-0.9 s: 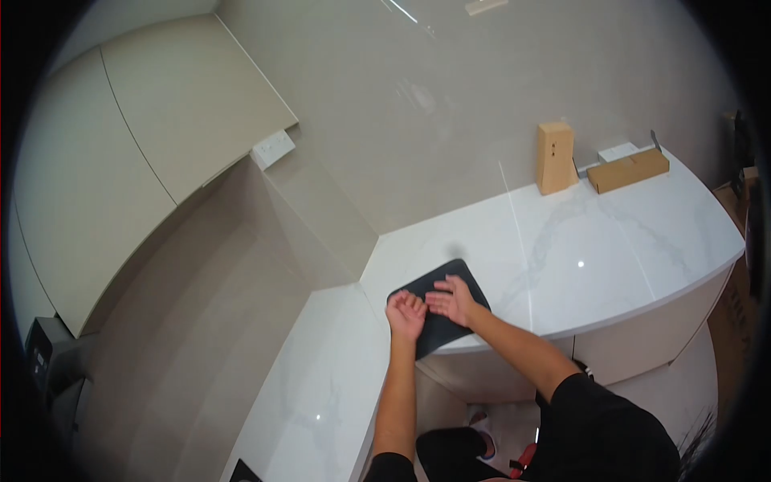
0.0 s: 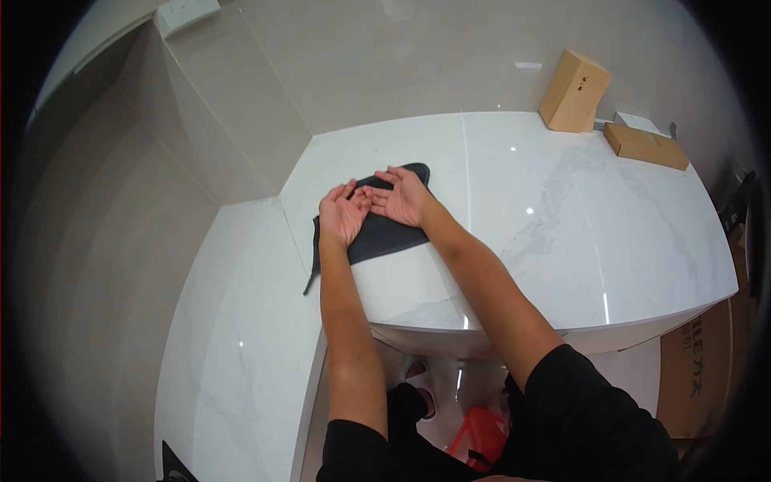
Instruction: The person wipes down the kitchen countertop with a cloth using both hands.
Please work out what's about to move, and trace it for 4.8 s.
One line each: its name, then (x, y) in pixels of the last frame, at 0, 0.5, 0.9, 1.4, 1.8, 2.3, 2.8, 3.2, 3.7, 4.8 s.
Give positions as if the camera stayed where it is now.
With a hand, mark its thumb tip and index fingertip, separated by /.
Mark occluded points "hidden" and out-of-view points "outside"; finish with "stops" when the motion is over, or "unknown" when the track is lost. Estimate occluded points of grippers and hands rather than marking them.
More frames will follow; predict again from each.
dark gray cloth: (376, 219) (370, 210) (380, 223) (399, 254) (404, 258) (394, 226) (387, 218) (425, 264) (456, 275) (433, 212)
left hand: (341, 185)/(354, 181) (341, 185)/(348, 181) (351, 208)/(358, 201) (372, 239)/(380, 236) (370, 236)/(380, 231) (362, 196)/(368, 205) (367, 178)/(379, 192) (442, 234)/(450, 253) (466, 240)/(475, 258) (427, 162)/(434, 177)
right hand: (387, 168)/(371, 174) (374, 167)/(370, 170) (392, 193)/(383, 194) (433, 223)/(412, 225) (434, 226)/(417, 227) (394, 194)/(388, 200) (378, 179)/(381, 190) (456, 237)/(456, 257) (473, 245)/(472, 262) (446, 163)/(445, 174)

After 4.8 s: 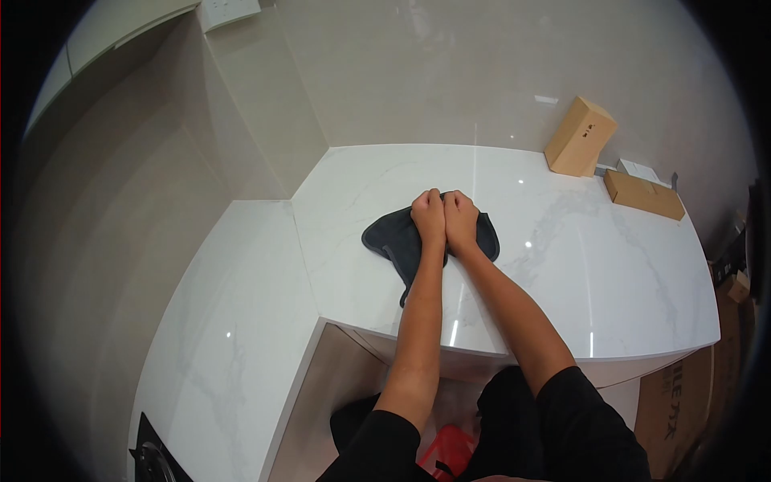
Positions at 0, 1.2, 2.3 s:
dark gray cloth: (431, 236) (449, 294) (441, 241)
left hand: (432, 191)/(437, 205) (460, 273)/(467, 293) (437, 193)/(442, 210)
right hand: (449, 193)/(447, 203) (469, 281)/(469, 301) (451, 198)/(452, 210)

